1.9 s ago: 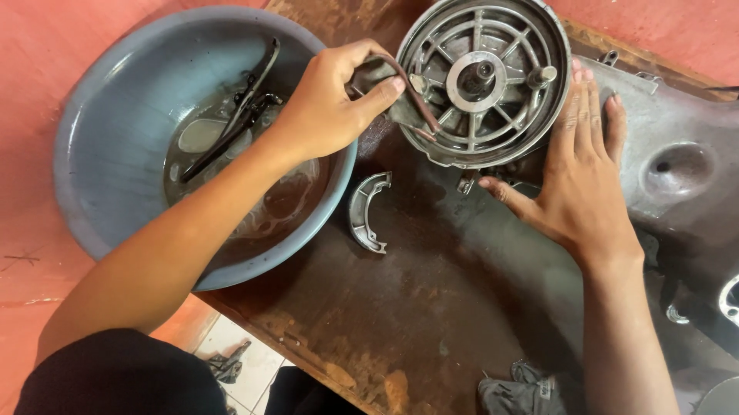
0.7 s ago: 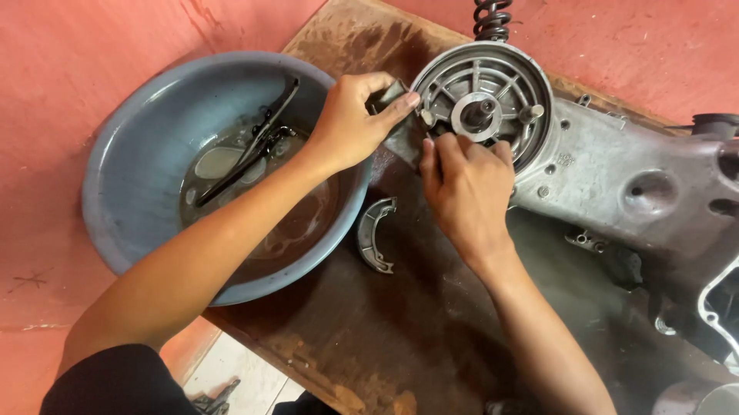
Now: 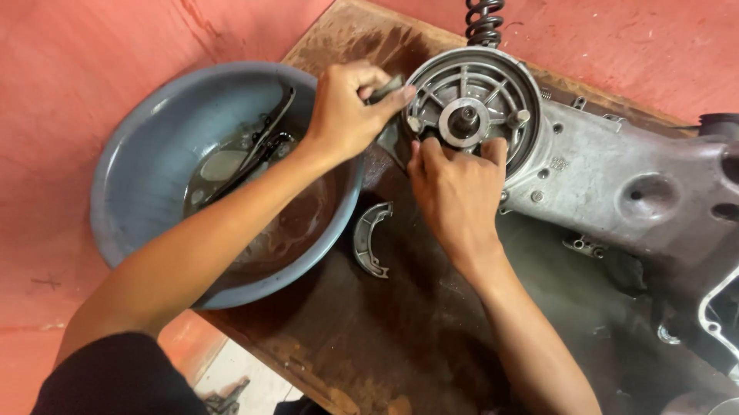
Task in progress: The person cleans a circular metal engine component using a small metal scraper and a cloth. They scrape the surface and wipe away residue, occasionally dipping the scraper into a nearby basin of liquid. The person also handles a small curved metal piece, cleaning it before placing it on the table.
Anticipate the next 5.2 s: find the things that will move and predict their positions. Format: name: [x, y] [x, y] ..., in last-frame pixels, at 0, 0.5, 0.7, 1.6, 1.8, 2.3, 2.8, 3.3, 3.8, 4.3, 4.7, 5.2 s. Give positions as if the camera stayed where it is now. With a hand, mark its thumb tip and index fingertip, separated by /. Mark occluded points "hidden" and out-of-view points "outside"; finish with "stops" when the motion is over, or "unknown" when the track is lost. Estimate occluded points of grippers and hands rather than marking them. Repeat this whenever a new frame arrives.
folded grey-brown abrasive cloth: [396, 118] [399, 135] [395, 132] [390, 123] [388, 122] [398, 121] [396, 116] [390, 125] [385, 130] [391, 134] [394, 126] [400, 124]
left hand: [408, 96]/[387, 107] [404, 106]/[382, 114] [404, 89]/[384, 97] [400, 112]/[396, 100] [408, 108]/[399, 85] [418, 99]/[401, 90] [418, 89]/[393, 82] [396, 95]/[378, 78] [391, 121]/[393, 118] [402, 121]/[397, 107] [406, 128]/[399, 121] [418, 142]/[410, 116]
right hand: [414, 146]/[433, 168] [423, 157]/[436, 173] [419, 149]/[435, 164] [413, 148]/[422, 143] [415, 151]/[418, 136] [417, 149]/[420, 151] [416, 146]/[419, 143] [420, 153]/[424, 147] [618, 112]/[621, 110] [597, 102]/[585, 113] [584, 111]/[579, 129] [578, 108]/[577, 132]

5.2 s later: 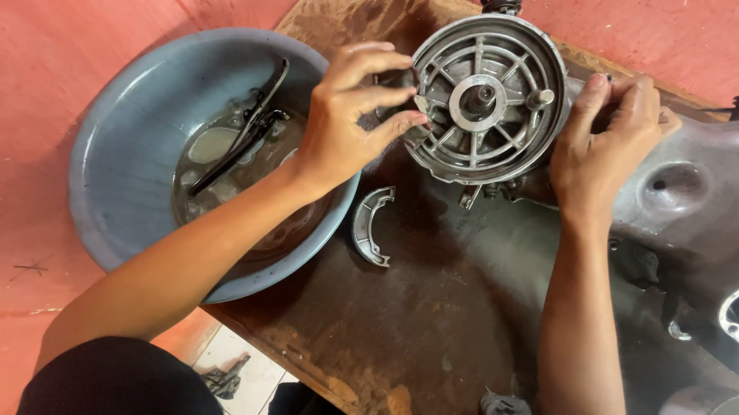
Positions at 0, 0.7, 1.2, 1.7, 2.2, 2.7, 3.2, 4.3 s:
folded grey-brown abrasive cloth: [402, 101] [410, 81] [413, 86] [397, 100] [382, 87] [391, 171] [433, 195] [420, 93]
left hand: [422, 122]/[414, 93] [434, 126]/[420, 109] [424, 113]/[415, 99] [412, 101]/[406, 93] [388, 82]/[386, 75] [390, 161]/[399, 149] [432, 196]/[416, 175] [428, 218]/[411, 178]
right hand: [601, 85]/[597, 113] [595, 105]/[593, 124] [595, 100]/[593, 123] [594, 100]/[589, 120] [594, 104]/[591, 123] [619, 100]/[610, 120] [427, 235]/[440, 184] [433, 138]/[430, 90]

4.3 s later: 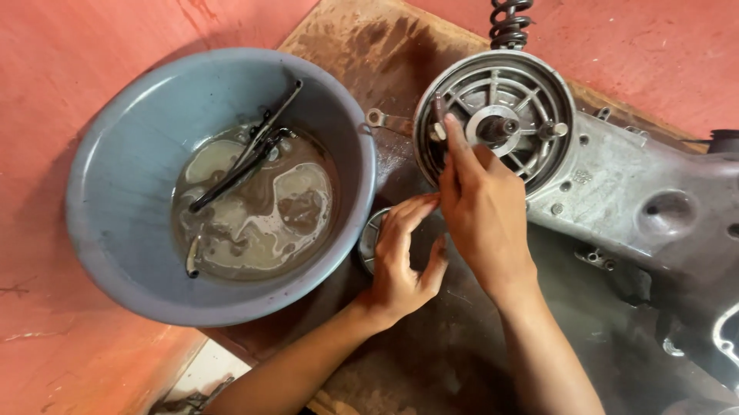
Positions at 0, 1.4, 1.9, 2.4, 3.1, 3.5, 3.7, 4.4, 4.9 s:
folded grey-brown abrasive cloth: [441, 118] [439, 121] [433, 128] [432, 125] [432, 130] [429, 123] [435, 129] [454, 161] [486, 227]
left hand: [446, 238]/[431, 200] [457, 207]/[429, 156] [455, 205]/[428, 158] [446, 202]/[430, 159] [445, 201]/[433, 160] [453, 205]/[435, 165] [454, 203]/[438, 161] [447, 206]/[436, 162] [465, 249]/[439, 200]
right hand: [451, 160]/[452, 115] [457, 158]/[457, 116] [445, 162]/[440, 119] [442, 154]/[430, 123] [452, 156]/[441, 121] [452, 162]/[437, 121] [452, 170]/[434, 127] [482, 186]/[461, 148] [519, 226]/[516, 198]

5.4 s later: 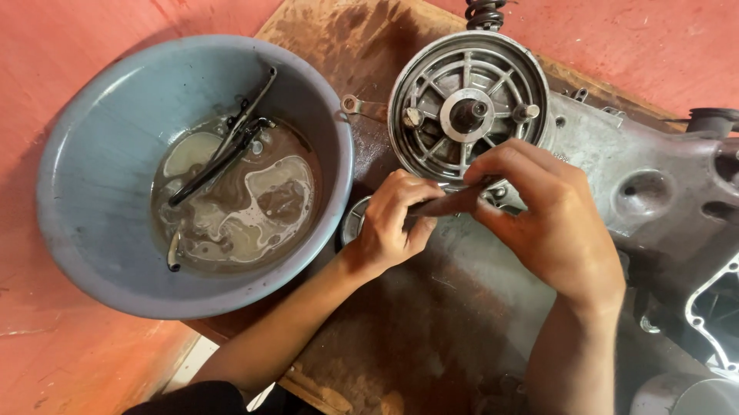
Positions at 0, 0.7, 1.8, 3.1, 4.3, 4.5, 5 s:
folded grey-brown abrasive cloth: [448, 203] [410, 182] [399, 183] [406, 185] [412, 194] [403, 189] [405, 178]
left hand: [439, 214]/[432, 191] [415, 199]/[407, 179] [388, 202]/[364, 171] [401, 213]/[405, 203] [402, 210]/[394, 187] [399, 209]/[386, 176] [389, 206]/[387, 187]
right hand: [465, 206]/[473, 175] [586, 146]/[629, 124] [420, 196]/[399, 151] [437, 199]/[445, 181] [441, 210]/[434, 192] [440, 212]/[411, 179] [434, 201]/[417, 168]

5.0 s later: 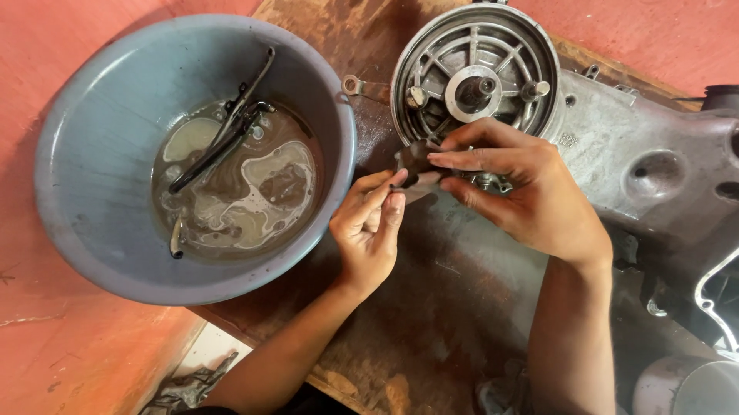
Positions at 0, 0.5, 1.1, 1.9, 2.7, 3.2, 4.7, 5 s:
folded grey-brown abrasive cloth: [418, 167] [417, 186] [416, 188] [422, 195] [421, 161] [378, 43] [405, 52] [410, 45]
left hand: [399, 197]/[397, 177] [397, 200]/[386, 193] [404, 201]/[393, 193] [403, 202]/[387, 177] [414, 202]/[396, 185] [388, 30]/[376, 17] [403, 50]/[393, 37] [402, 50]/[412, 2]
right hand: [450, 191]/[432, 157] [443, 206]/[440, 186] [436, 210]/[413, 178] [436, 207]/[466, 189] [435, 196]/[439, 172] [603, 129]/[615, 140] [537, 88]/[548, 127] [535, 88]/[550, 129]

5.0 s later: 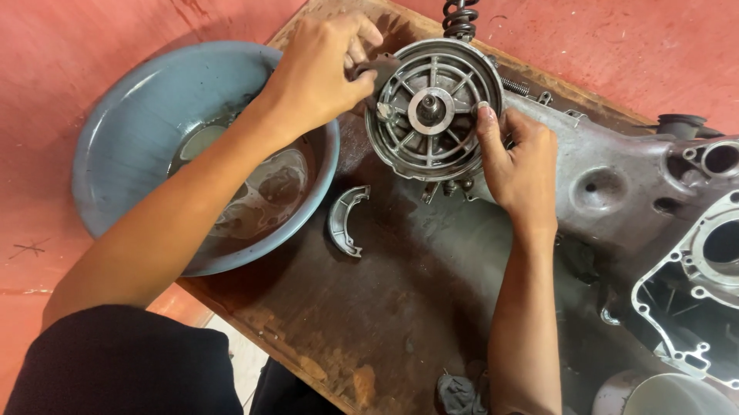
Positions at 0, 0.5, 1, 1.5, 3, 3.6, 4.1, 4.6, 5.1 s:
folded grey-brown abrasive cloth: [376, 73] [380, 65] [363, 122] [368, 129] [393, 181] [384, 174] [365, 152] [361, 126] [366, 146]
left hand: [370, 76]/[377, 39] [366, 77]/[370, 46] [370, 130]/[360, 94] [354, 161]/[370, 140] [380, 185]/[394, 166] [370, 165]/[384, 160] [366, 151]/[374, 146] [362, 117]/[368, 119] [359, 140]/[369, 139]

